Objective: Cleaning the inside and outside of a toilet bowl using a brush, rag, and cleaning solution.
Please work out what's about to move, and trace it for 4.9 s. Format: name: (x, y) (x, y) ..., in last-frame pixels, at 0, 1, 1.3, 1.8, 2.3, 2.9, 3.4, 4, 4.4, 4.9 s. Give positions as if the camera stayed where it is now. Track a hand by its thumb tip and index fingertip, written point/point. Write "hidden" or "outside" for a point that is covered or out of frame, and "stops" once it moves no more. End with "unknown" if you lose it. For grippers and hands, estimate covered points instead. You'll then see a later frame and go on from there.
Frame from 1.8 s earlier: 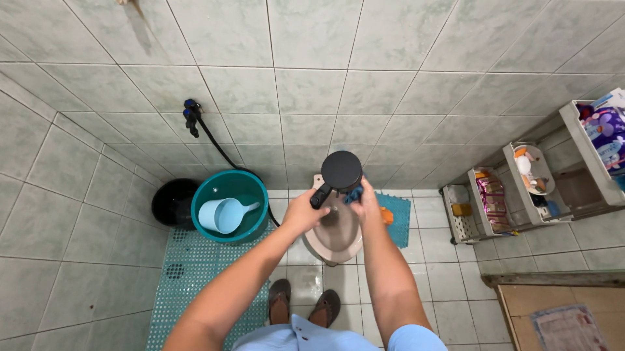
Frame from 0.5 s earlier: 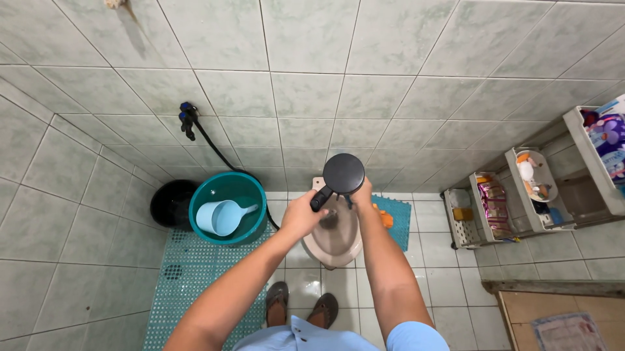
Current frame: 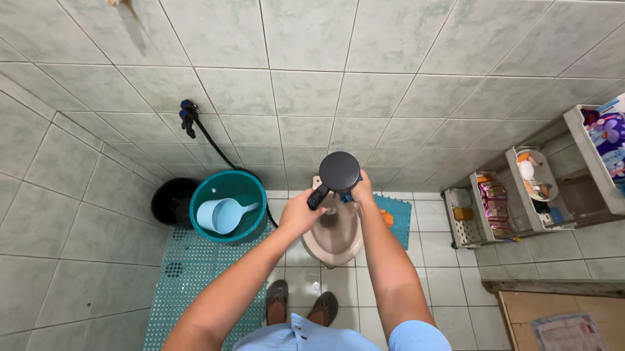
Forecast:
black handheld shower head: (336, 176) (332, 178) (333, 180) (334, 185) (316, 172) (307, 163) (310, 174) (328, 212) (303, 214) (309, 196)
blue rag: (348, 195) (349, 196) (350, 197) (347, 203) (344, 190) (336, 195) (349, 197) (379, 223) (385, 231) (380, 220)
left hand: (325, 210)/(316, 198) (322, 211)/(313, 200) (323, 212)/(314, 200) (319, 215)/(312, 200) (311, 201)/(300, 191) (308, 192)/(294, 184) (311, 203)/(300, 200) (321, 241)/(312, 229) (300, 244)/(288, 234) (310, 225)/(296, 220)
right hand: (345, 173)/(348, 167) (343, 177)/(348, 172) (346, 179)/(350, 174) (348, 176)/(348, 175) (339, 181)/(344, 180) (329, 191)/(333, 189) (345, 184)/(351, 182) (381, 205)/(385, 204) (390, 213)/(392, 210) (385, 201)/(388, 199)

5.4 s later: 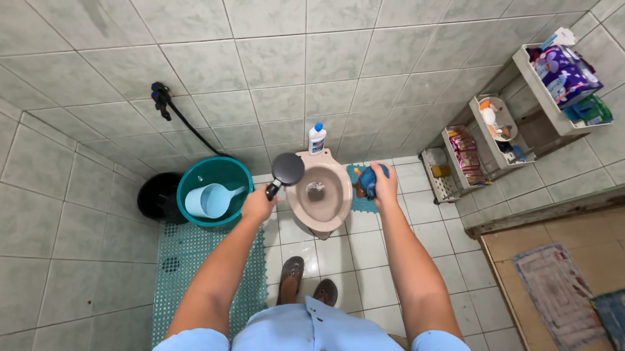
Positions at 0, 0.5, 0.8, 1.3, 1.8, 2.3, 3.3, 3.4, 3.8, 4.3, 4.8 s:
black handheld shower head: (285, 174) (306, 154) (315, 169) (305, 181) (298, 149) (350, 142) (441, 140) (445, 139) (438, 144) (426, 156) (416, 161)
blue rag: (369, 180) (376, 188) (377, 189) (381, 189) (393, 188) (413, 193) (484, 176) (488, 175) (487, 180) (453, 192) (435, 198)
left hand: (281, 199)/(269, 190) (306, 182)/(292, 176) (311, 197)/(300, 183) (298, 206)/(286, 193) (295, 184)/(284, 177) (338, 171)/(327, 161) (424, 154)/(422, 149) (430, 153)/(427, 148) (428, 158)/(421, 153) (416, 165)/(410, 161) (405, 170)/(404, 166)
right hand: (374, 162)/(376, 162) (382, 171)/(384, 170) (382, 171)/(385, 170) (386, 172)/(388, 172) (399, 171)/(402, 171) (422, 177)/(425, 178) (491, 163)/(488, 164) (495, 164)/(494, 167) (488, 173)/(496, 180) (462, 189)/(452, 193) (440, 199)/(437, 195)

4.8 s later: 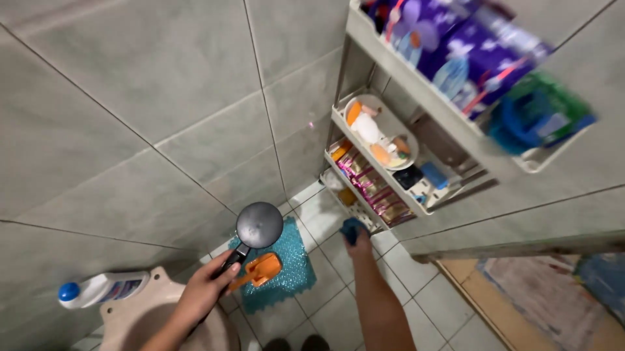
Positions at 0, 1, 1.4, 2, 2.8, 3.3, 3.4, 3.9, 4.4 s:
black handheld shower head: (256, 231) (164, 248) outside outside hidden hidden hidden hidden hidden
blue rag: (352, 230) (369, 199) stops
left hand: (237, 266)/(239, 252) (132, 314)/(142, 289) outside unknown
right hand: (359, 226)/(353, 223) (349, 216)/(348, 216) (307, 203)/(304, 200) (211, 193)/(215, 189) (77, 244)/(87, 233) outside outside outside outside

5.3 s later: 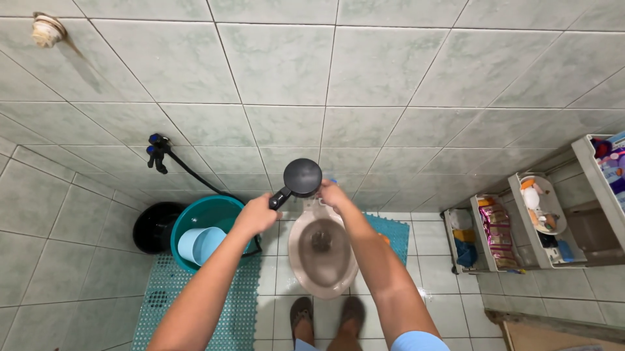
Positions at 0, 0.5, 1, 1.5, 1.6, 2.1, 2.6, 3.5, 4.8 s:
black handheld shower head: (299, 182) (319, 175) (312, 177) (313, 176) (313, 176) (308, 173) (284, 169) (270, 173) (266, 188)
white toilet cleaner bottle: (330, 195) (330, 195) (330, 195) (330, 195) (330, 195) (328, 186) (314, 205) (301, 225) (275, 251)
blue bottle cap: (334, 181) (334, 181) (334, 181) (334, 181) (334, 181) (328, 185) (321, 189) (302, 203) (283, 224)
left hand: (280, 216)/(273, 205) (309, 199)/(302, 195) (299, 196)/(301, 193) (299, 194)/(302, 190) (299, 193)/(302, 190) (295, 189)/(298, 190) (295, 202)/(283, 193) (300, 231)/(286, 205) (290, 249)/(279, 227)
right hand: (315, 185)/(310, 186) (324, 183)/(322, 180) (340, 182)/(341, 172) (340, 192)/(332, 175) (339, 185)/(333, 176) (333, 183)/(331, 181) (320, 202)/(317, 189) (298, 218)/(298, 202) (276, 218)/(280, 210)

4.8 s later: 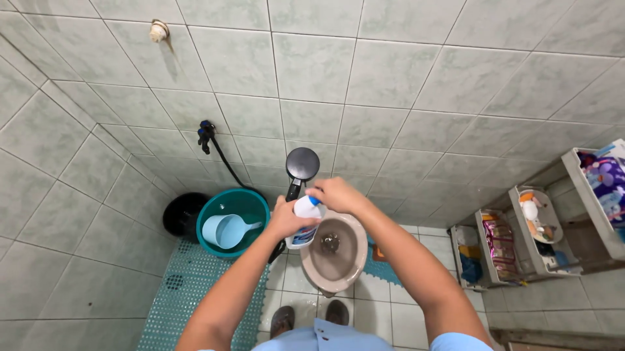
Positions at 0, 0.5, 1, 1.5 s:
black handheld shower head: (301, 170) (305, 168) (305, 155) (315, 159)
white toilet cleaner bottle: (305, 222) (306, 220) (325, 204) (338, 201)
blue bottle cap: (314, 199) (323, 194) (350, 207) hidden
left hand: (317, 224)/(308, 206) (319, 224)/(311, 205) (335, 199)/(322, 191) (351, 198)/(336, 191)
right hand: (308, 194)/(312, 189) (318, 199)/(314, 190) (341, 213)/(347, 193) (326, 219)/(352, 194)

